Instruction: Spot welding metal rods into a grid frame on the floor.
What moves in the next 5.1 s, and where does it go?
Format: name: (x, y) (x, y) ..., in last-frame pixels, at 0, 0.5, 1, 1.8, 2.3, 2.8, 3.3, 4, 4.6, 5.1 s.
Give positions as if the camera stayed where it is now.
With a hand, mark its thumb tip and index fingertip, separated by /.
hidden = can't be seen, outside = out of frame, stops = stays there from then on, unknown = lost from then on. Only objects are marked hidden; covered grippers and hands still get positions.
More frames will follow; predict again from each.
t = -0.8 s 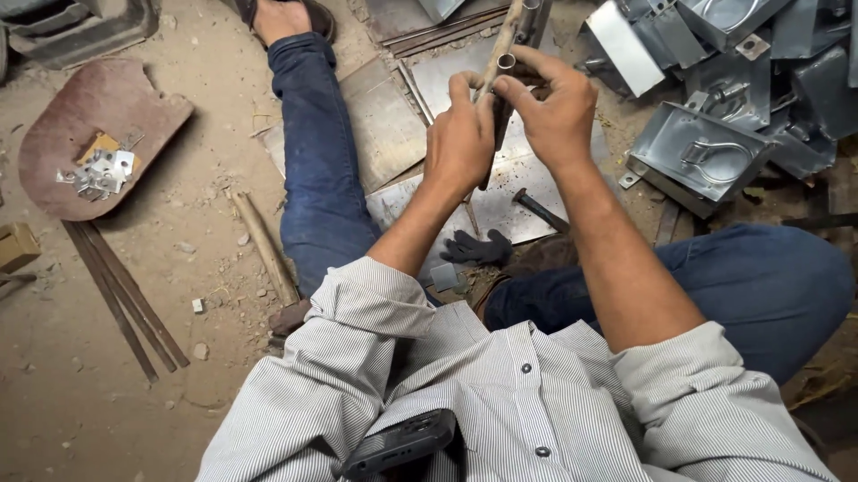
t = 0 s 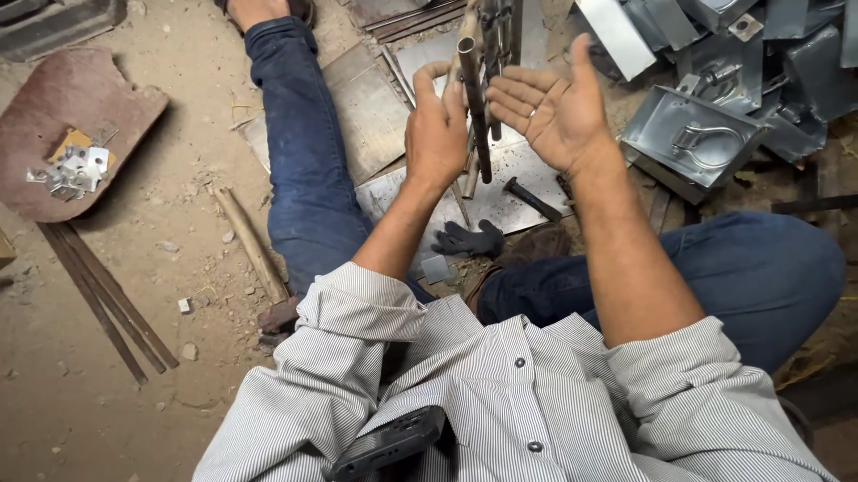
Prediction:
metal rod grid frame: (488, 74) (479, 78) (483, 50) (495, 52) (504, 51) (500, 49) (500, 55) (485, 57) (468, 70) (485, 76)
small blue-handled hammer: (534, 199) (534, 199) (537, 175) (481, 78) (513, 102) (539, 122) (516, 81) (516, 139) (514, 126) (552, 36)
left hand: (451, 85)/(442, 69) (443, 102)/(435, 79) (450, 134)/(437, 102) (479, 149)/(465, 115) (482, 150)/(471, 116) (469, 138)/(463, 111) (475, 142)/(470, 116) (471, 139)/(467, 117) (439, 142)/(445, 130) (443, 155)/(449, 158)
right hand: (593, 35)/(506, 72) (555, 118)/(556, 120) (537, 171)/(542, 170) (509, 94)/(531, 69) (516, 112)/(528, 95) (547, 154)/(541, 122) (536, 116)/(546, 75) (530, 160)/(547, 162) (525, 152)/(530, 157) (569, 69)/(564, 87)

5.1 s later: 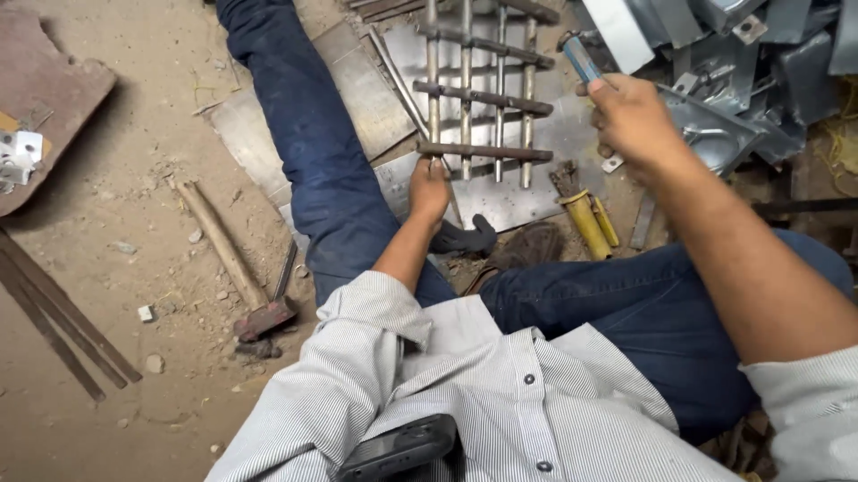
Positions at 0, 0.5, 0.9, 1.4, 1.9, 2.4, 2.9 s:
metal rod grid frame: (483, 83) (477, 72) (483, 77) (477, 77) (478, 65) (469, 68) (485, 65)
small blue-handled hammer: (581, 62) (608, 30) (594, 54) (565, 86) (529, 35) (535, 27) hidden
right hand: (585, 91)/(574, 107) (587, 93)/(598, 90) (584, 98)/(589, 111) (559, 114)/(570, 121) (512, 81)/(509, 87) (503, 82)/(491, 92) (488, 126)/(487, 129)

